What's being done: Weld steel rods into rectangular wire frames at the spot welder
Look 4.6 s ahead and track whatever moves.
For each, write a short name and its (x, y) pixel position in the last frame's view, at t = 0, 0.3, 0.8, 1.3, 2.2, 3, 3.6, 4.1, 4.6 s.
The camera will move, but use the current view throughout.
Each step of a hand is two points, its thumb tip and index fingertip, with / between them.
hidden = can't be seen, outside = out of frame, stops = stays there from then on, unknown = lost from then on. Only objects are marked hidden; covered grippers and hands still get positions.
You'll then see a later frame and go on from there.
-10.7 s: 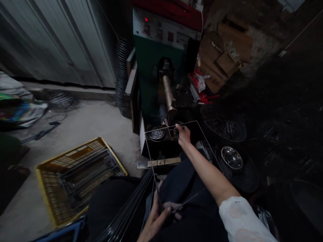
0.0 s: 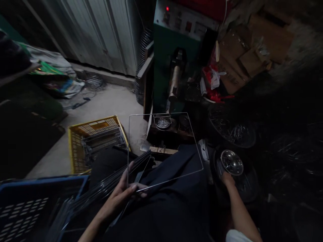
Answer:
rectangular wire frame: (164, 149) (163, 145) (164, 140) (164, 139) (168, 138) (167, 133) (165, 100) (165, 95) (166, 94)
small U-shaped wire piece: (162, 121) (162, 118) (165, 116) (166, 115) (168, 112) (169, 108) (163, 82) (164, 78) (163, 76)
straight steel rod: hidden hidden (179, 150) (170, 146) (171, 140) (171, 137) (167, 102) (167, 98) (167, 97)
left hand: (137, 182)/(130, 165) (137, 177)/(131, 160) (142, 175)/(135, 156) (141, 174)/(135, 155) (142, 164)/(137, 151) (143, 159)/(138, 147) (145, 119)/(141, 107) (146, 112)/(142, 101) (147, 112)/(142, 101)
right hand: (223, 175)/(220, 174) (226, 172)/(223, 170) (176, 179)/(172, 159) (174, 175)/(167, 156) (175, 170)/(169, 151) (175, 163)/(169, 145) (174, 119)/(173, 111) (174, 114)/(175, 107) (191, 107)/(193, 107)

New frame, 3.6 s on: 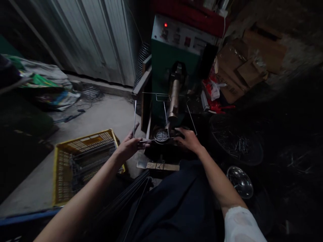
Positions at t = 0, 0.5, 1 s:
rectangular wire frame: (165, 118) (165, 112) (165, 110)
small U-shaped wire piece: (163, 98) (163, 93) (163, 91)
left hand: (142, 140)/(138, 125) (143, 132)/(139, 119) (144, 132)/(139, 119)
right hand: (175, 138)/(174, 128) (175, 132)/(175, 123) (193, 123)/(195, 122)

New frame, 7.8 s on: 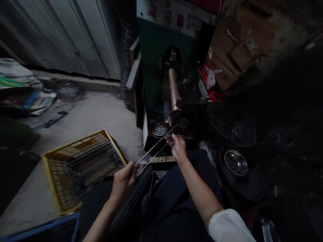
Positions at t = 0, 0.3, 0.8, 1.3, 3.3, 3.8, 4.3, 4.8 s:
rectangular wire frame: (156, 149) (153, 151) (152, 150) (154, 147) hidden hidden (161, 141) (170, 136)
small steel pin: (173, 136) (171, 136) (170, 132) (172, 129) hidden hidden hidden hidden
small steel pin: hidden hidden hidden hidden hidden hidden (208, 148) (168, 141)
left hand: (138, 166)/(137, 174) (134, 170)/(133, 177) (134, 171)/(133, 177) (135, 168)/(134, 176) unknown
right hand: (172, 133)/(174, 136) (170, 135)/(172, 138) (169, 133)/(170, 135) (170, 131)/(172, 133) (231, 157)/(230, 156) (238, 161)/(237, 159) (207, 147)/(207, 149) (168, 140)/(169, 143)

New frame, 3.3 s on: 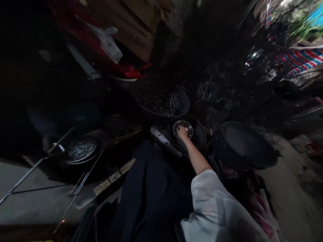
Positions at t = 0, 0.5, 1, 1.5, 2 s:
rectangular wire frame: hidden hidden (43, 191) (66, 168) (64, 156)
small steel pin: hidden hidden (141, 144) (45, 192) (54, 171)
right hand: (177, 130)/(177, 129) (184, 129)/(183, 128) (139, 145)/(142, 145) (41, 192)/(55, 189) (49, 172)/(60, 172)

